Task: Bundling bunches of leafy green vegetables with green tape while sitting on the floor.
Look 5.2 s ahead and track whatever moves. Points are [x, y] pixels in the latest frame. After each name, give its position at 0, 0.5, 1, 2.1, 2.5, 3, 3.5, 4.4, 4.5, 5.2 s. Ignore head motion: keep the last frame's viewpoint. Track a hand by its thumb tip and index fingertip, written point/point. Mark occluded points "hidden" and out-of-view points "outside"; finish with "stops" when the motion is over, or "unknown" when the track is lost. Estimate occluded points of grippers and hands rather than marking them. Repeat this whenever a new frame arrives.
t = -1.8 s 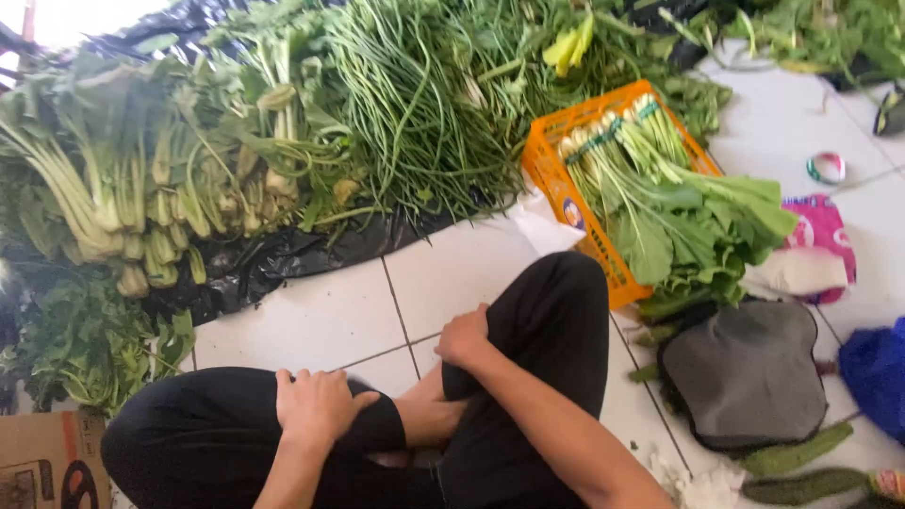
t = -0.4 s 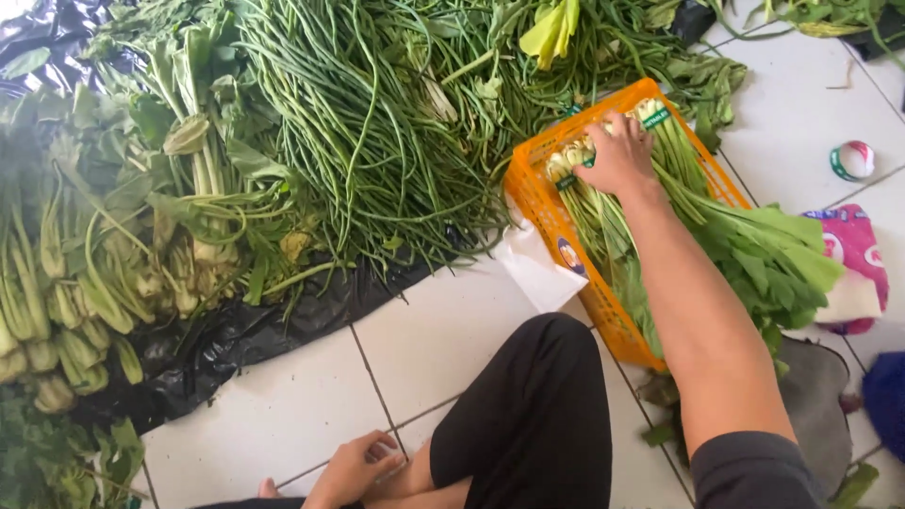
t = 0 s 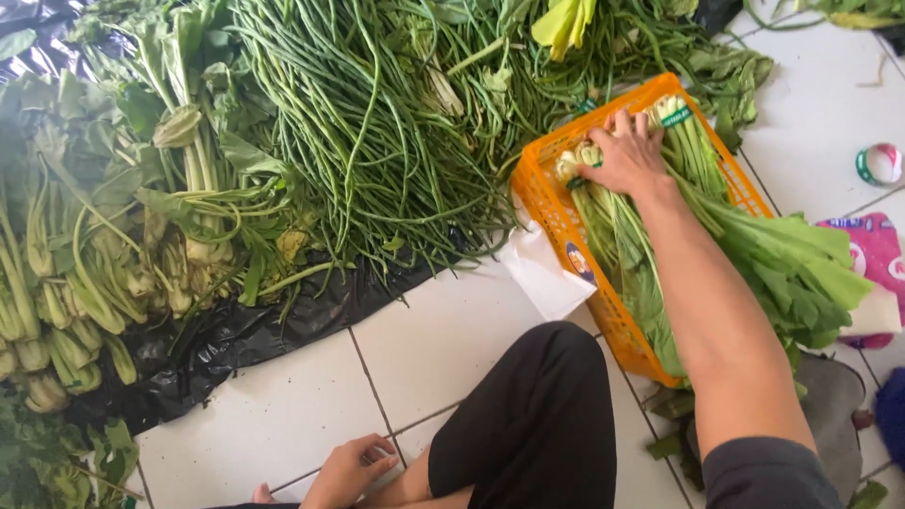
bunch of leafy greens: [742, 254] [744, 258] [717, 195] [429, 310] [438, 306] [407, 340] [407, 340] [413, 346] [414, 346] [415, 338]
taped bunch of leafy greens: hidden hidden hidden hidden [430, 278] [402, 299] stops
taped bunch of leafy greens: hidden hidden hidden hidden [411, 246] [389, 259] stops
strip of green printed tape: hidden hidden hidden hidden hidden [313, 370] [313, 370] [317, 384] [321, 382] [329, 390]
left hand: [391, 462]/[392, 462] [380, 468]/[388, 461] [387, 468]/[394, 450] [384, 497]/[388, 459] [383, 490]/[389, 457] [395, 489]/[394, 457] [365, 470]/[371, 438] [298, 396]/[295, 384] [305, 394]/[297, 381] [329, 408]/[312, 390]
right hand: [577, 168]/[595, 140] [582, 170]/[597, 139] [646, 109]/[656, 78] [283, 337]/[193, 326] [335, 362]/[301, 361] [337, 410]/[323, 394] [375, 392]/[371, 380] [361, 397]/[341, 371] [360, 394]/[342, 373] [342, 401]/[344, 389]

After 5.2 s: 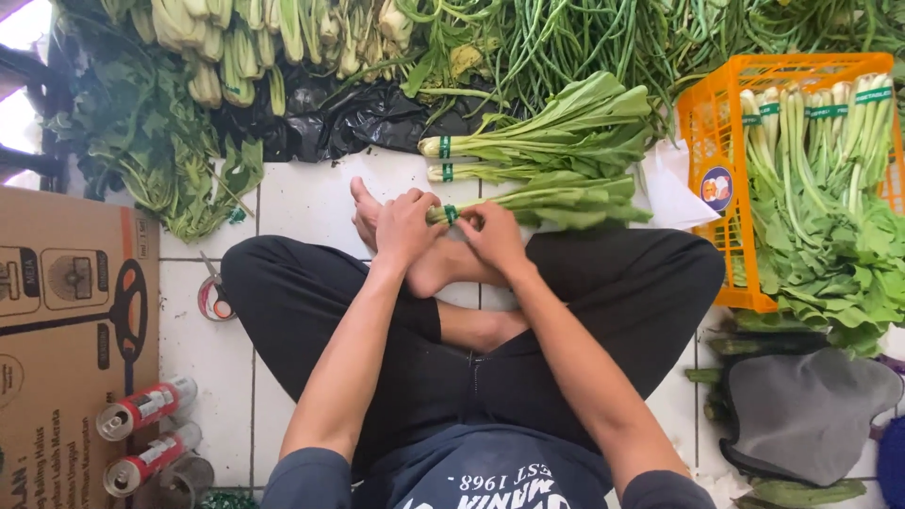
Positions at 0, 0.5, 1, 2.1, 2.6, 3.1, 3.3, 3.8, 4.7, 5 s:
strip of green printed tape: [451, 213] [447, 217] [447, 218] [446, 216] [448, 202] [443, 193] [444, 197] [455, 199] [447, 220] [449, 234]
left hand: [442, 230]/[436, 207] [439, 234]/[432, 216] [442, 235]/[431, 220] [440, 234]/[431, 217] [445, 229]/[438, 199] [428, 207]/[431, 186] [429, 206]/[434, 185] [429, 201]/[430, 179] [442, 237]/[442, 213] [440, 256]/[438, 244]
right hand: [460, 226]/[463, 218] [452, 227]/[455, 223] [453, 231]/[458, 228] [449, 207]/[443, 193] [452, 185]/[447, 165] [464, 188]/[453, 150] [466, 187]/[458, 155] [460, 210]/[451, 186] [461, 224]/[451, 184] [466, 213]/[459, 177]

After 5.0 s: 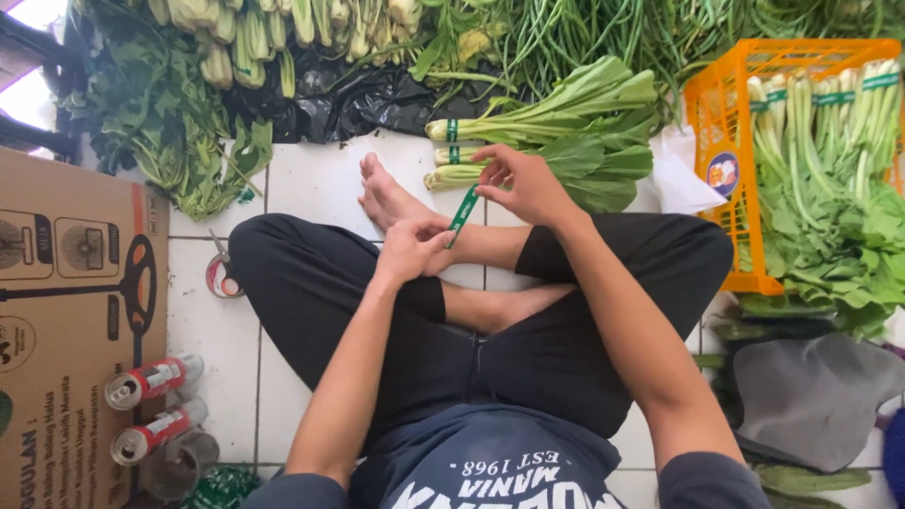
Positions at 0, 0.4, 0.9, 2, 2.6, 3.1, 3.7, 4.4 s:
taped bunch of leafy greens: [543, 147] [543, 147] [543, 147] [543, 147] [539, 149] [544, 161] [545, 165] [549, 168]
strip of green printed tape: [462, 215] [464, 237] [460, 243] stops
left hand: [452, 238]/[449, 227] [462, 265]/[456, 257] [460, 272]/[451, 267] [438, 193]/[439, 185] [432, 195]/[436, 199] [430, 194]/[433, 197] [447, 187]/[437, 159] [451, 194]/[455, 177]
right hand: [481, 194]/[475, 158] [468, 209]/[460, 181] [463, 219]/[456, 198] [460, 183]/[464, 167] [462, 168]/[467, 149] [465, 175]/[468, 159] [472, 190]/[468, 171] [477, 190]/[468, 174]

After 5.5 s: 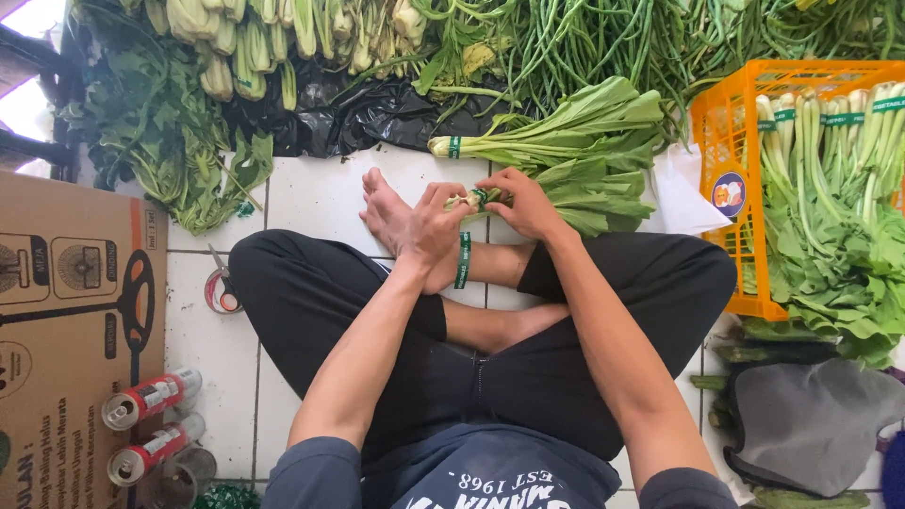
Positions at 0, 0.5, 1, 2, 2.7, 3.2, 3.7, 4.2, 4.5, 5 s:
bunch of leafy greens: [559, 209] [560, 211] [555, 215] [553, 207] [558, 206] [552, 205] [545, 194] [547, 194] [546, 196] [553, 192]
taped bunch of leafy greens: [557, 188] [558, 184] [549, 177] [546, 175] [554, 176] [555, 177] [555, 168] stops
untaped bunch of leafy greens: hidden hidden hidden [823, 181] [823, 181] [823, 181] [823, 181] [817, 183] [826, 173] outside
left hand: [467, 200]/[468, 211] [470, 210]/[474, 191] [463, 180]/[454, 174] [452, 180]/[448, 167] [461, 200]/[457, 180] [463, 197]/[458, 180] [463, 185]/[454, 169] [463, 177]/[449, 163] [461, 176]/[450, 162] [463, 183]/[459, 167]
right hand: [488, 209]/[479, 187] [489, 215]/[495, 179] [503, 229]/[509, 200] [503, 218]/[508, 186] [502, 218]/[509, 189] [501, 215]/[510, 187] [624, 140]/[637, 127] [793, 157]/[815, 158] [803, 149]/[830, 141] outside

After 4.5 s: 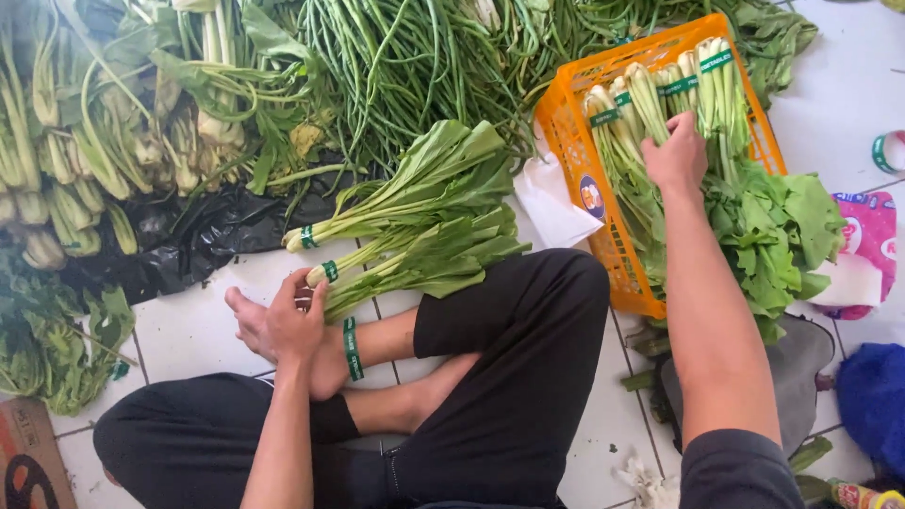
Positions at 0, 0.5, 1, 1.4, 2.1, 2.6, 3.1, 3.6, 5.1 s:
bunch of leafy greens: [420, 269] [420, 269] [416, 286] [402, 301] [426, 284] stops
taped bunch of leafy greens: [410, 242] [410, 248] [408, 262] [396, 281] [413, 259] [414, 260] [417, 257] [421, 256] [412, 258]
untaped bunch of leafy greens: [676, 163] [738, 104] [468, 166] [409, 211] [411, 227] stops
left hand: [322, 282]/[307, 271] [323, 292]/[314, 277] [326, 312]/[328, 300] [304, 315]/[318, 315] [331, 293]/[316, 292] [321, 287]/[319, 309] [333, 297]/[317, 292] [341, 307]/[329, 289] [330, 292]/[324, 277]
right hand: [652, 141]/[670, 130] [721, 57]/[732, 25] [449, 179]/[411, 153] [395, 231]/[372, 210] [368, 289]/[362, 273] [362, 294]/[357, 283] [358, 301]/[353, 290] [360, 304]/[353, 278] [359, 283]/[360, 275]

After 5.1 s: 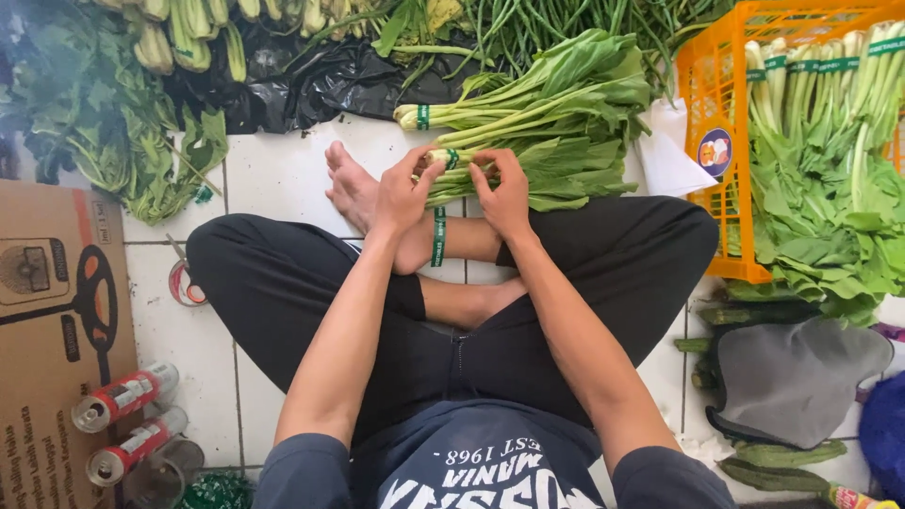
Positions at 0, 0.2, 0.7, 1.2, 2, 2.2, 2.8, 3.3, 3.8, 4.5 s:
left hand: [441, 165]/[436, 150] [440, 164]/[436, 151] [437, 171]/[439, 143] [434, 168]/[435, 151] [434, 186]/[447, 169] stops
right hand: [472, 163]/[473, 157] [460, 178]/[461, 166] [459, 190]/[454, 173] [478, 173]/[476, 163] [465, 181]/[462, 166] [461, 183]/[460, 169] [460, 173]/[458, 168] stops

